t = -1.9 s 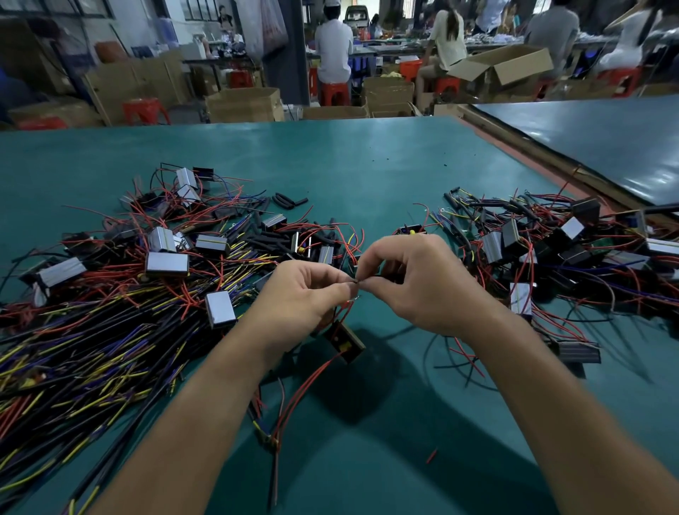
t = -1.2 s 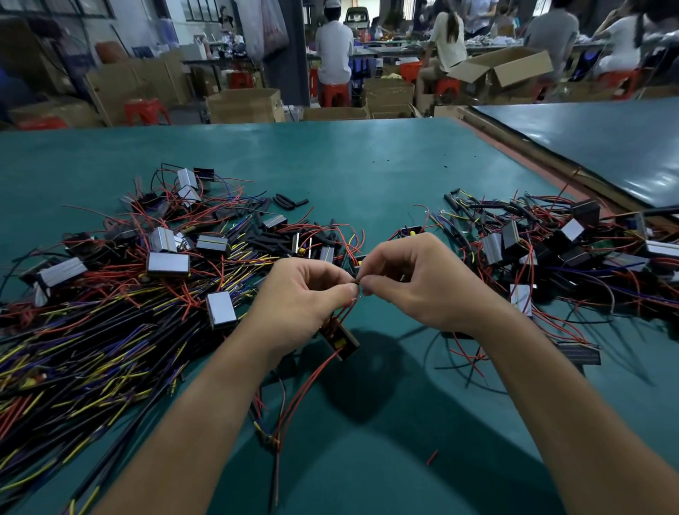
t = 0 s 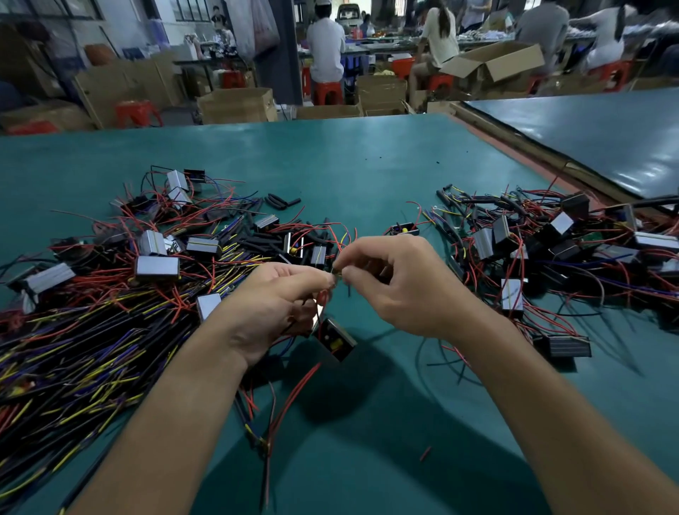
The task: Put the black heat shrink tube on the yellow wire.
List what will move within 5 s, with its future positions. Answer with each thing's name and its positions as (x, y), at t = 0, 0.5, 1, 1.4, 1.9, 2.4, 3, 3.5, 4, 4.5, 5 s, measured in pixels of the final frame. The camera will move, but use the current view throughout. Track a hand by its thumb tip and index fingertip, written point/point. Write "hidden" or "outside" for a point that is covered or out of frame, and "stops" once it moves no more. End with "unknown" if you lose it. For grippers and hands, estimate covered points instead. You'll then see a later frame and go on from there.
left hand: (333, 281)/(336, 291) (341, 277)/(342, 296) (333, 268)/(331, 290) (324, 273)/(325, 272) (345, 283)/(349, 271) (344, 282)/(347, 265) (338, 271)/(341, 274) (342, 272)/(344, 278) (343, 269)/(342, 279) (338, 289)/(340, 292) (344, 284)/(340, 299)
right hand: (346, 270)/(338, 276) (351, 284)/(345, 290) (355, 273)/(350, 274) (362, 273)/(352, 278) (355, 273)/(353, 270) (356, 276)/(352, 275) (361, 274)/(353, 275) (353, 275)/(350, 278) (354, 277)/(354, 280) (356, 283)/(360, 287) (349, 284)/(352, 288)

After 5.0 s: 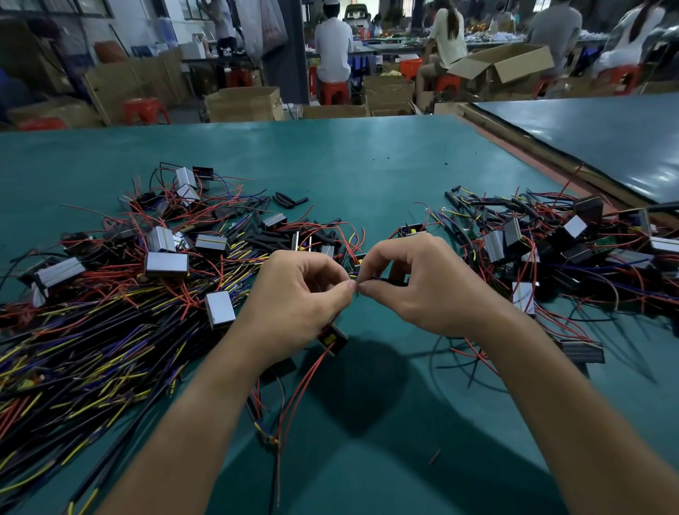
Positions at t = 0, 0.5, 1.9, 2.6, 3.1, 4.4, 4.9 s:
left hand: (354, 283)/(349, 298) (361, 296)/(355, 307) (345, 279)/(349, 304) (358, 288)/(360, 286) (348, 290)/(346, 296) (358, 292)/(355, 298) (355, 291)/(349, 293)
right hand: (359, 284)/(362, 288) (359, 286)/(363, 302) (357, 290)/(357, 293) (364, 281)/(364, 291) (358, 284)/(358, 287) (366, 285)/(365, 297) (358, 298)/(360, 302)

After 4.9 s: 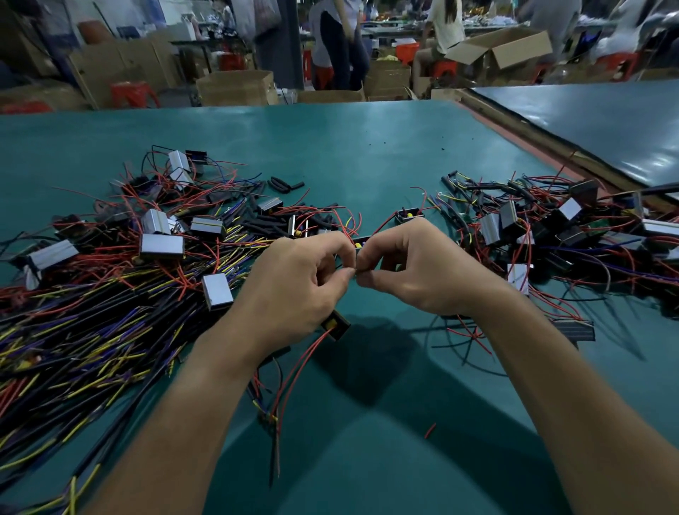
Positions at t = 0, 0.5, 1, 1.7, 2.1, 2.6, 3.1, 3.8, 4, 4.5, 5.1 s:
wired module assembly with black sleeved cable: (334, 325) (334, 324) (332, 315) (332, 314) (328, 313) (332, 296) (325, 304) (332, 313) (328, 314) (337, 319) (327, 287)
left hand: (352, 270)/(347, 272) (351, 270)/(349, 279) (345, 259)/(345, 277) (344, 256)/(342, 275) (342, 258)/(352, 257) (321, 239)/(324, 230) (323, 248)/(345, 252) (327, 279)/(331, 283) (325, 278)/(325, 280) (352, 300)/(346, 306) (327, 244)/(342, 239)
right hand: (356, 278)/(358, 281) (357, 271)/(362, 278) (357, 265)/(356, 272) (360, 259)/(360, 261) (357, 252)/(349, 253) (326, 278)/(346, 289) (350, 231)/(350, 246) (344, 269)/(326, 283) (345, 277)/(356, 303) (347, 260)/(355, 282) (350, 238)/(338, 231)

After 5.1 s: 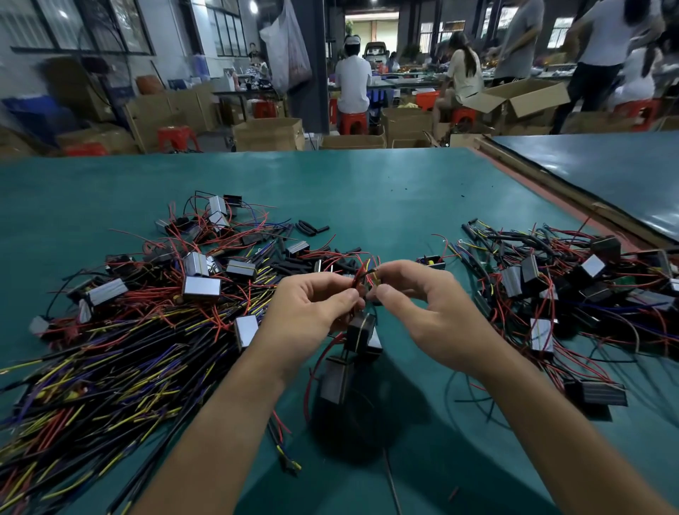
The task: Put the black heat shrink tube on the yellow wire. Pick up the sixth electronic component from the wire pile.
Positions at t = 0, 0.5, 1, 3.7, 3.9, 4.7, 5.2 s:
wired module assembly with black sleeved cable: (356, 340) (367, 321) (359, 319) (542, 247) stops
small metal-cased component with red and black wires: hidden hidden hidden hidden (336, 285) (368, 404) (370, 422)
small metal-cased component with red and black wires: hidden hidden hidden (243, 222) (287, 209) (308, 251) (359, 270)
left hand: (355, 293)/(369, 291) (344, 283)/(352, 279) (341, 280)/(349, 270) unknown
right hand: (376, 289)/(365, 282) (346, 362)/(357, 256) (354, 342)/(353, 271) (230, 205)/(223, 197) (285, 186)/(273, 170) (346, 332)/(333, 343) (382, 282)/(384, 292)

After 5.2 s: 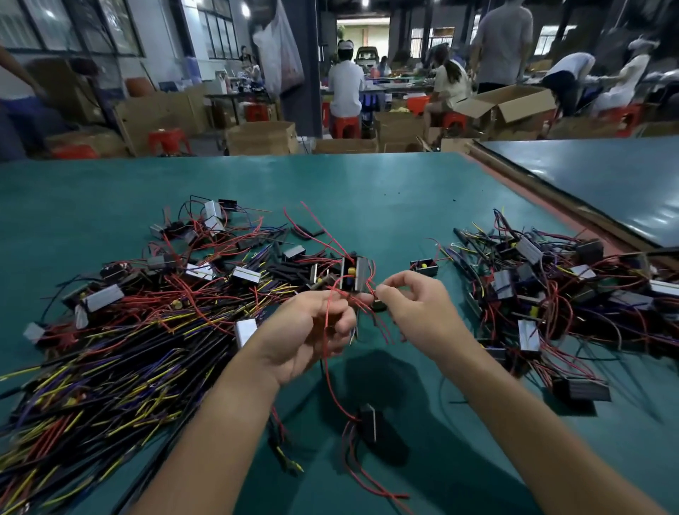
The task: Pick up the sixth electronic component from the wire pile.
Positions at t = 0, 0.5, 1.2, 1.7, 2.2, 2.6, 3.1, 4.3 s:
small metal-cased component with red and black wires: (367, 423) (367, 421) (361, 421) (346, 410) (359, 409) (365, 408) (355, 395) (346, 387)
small metal-cased component with red and black wires: (355, 274) (407, 275) (413, 320) (399, 343) (403, 336) (408, 336) (402, 340) (398, 340)
left hand: (348, 303)/(372, 306) (368, 308)/(383, 314) (393, 344)/(404, 329) (385, 328)/(404, 334) (365, 319)/(385, 316) (373, 316)/(391, 320) (370, 305)/(380, 320) (359, 308)/(365, 304)
right hand: (378, 286)/(379, 296) (397, 270)/(400, 266) (408, 299)/(407, 315) (373, 303)/(389, 330) (381, 298)/(387, 315) (395, 292)/(396, 305) (322, 268)/(325, 282) (403, 242)/(406, 248)

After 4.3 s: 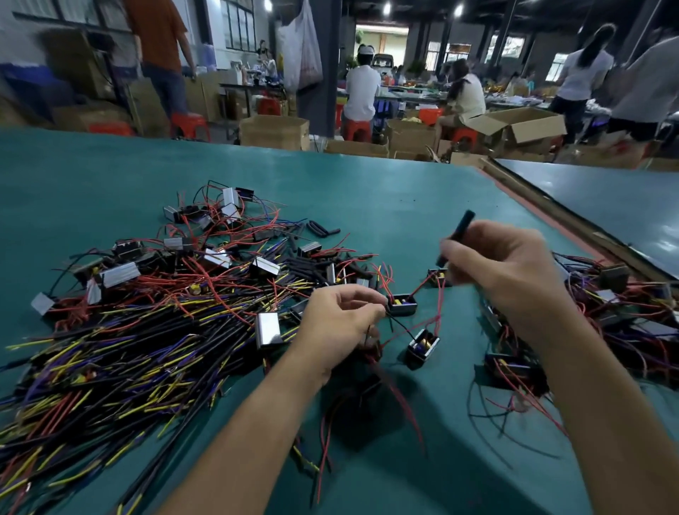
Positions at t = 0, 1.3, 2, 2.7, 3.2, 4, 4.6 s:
small metal-cased component with red and black wires: (422, 346) (418, 348) (421, 374) (422, 372) (420, 370) (420, 372) (424, 374)
black heat shrink tube: (456, 237) (418, 284) (423, 294) (436, 293) (438, 263) (415, 276) (417, 281)
left hand: (384, 310)/(391, 306) (403, 303)/(413, 298) (406, 315)/(415, 313) (415, 313)/(417, 310) (401, 301)/(409, 301) (407, 311)/(410, 303) (402, 331)/(397, 302)
right hand: (439, 247)/(441, 254) (403, 301)/(398, 299) (407, 306)/(413, 318) (412, 311)/(422, 315) (421, 274)/(421, 269) (397, 289)/(401, 290) (395, 294)/(415, 294)

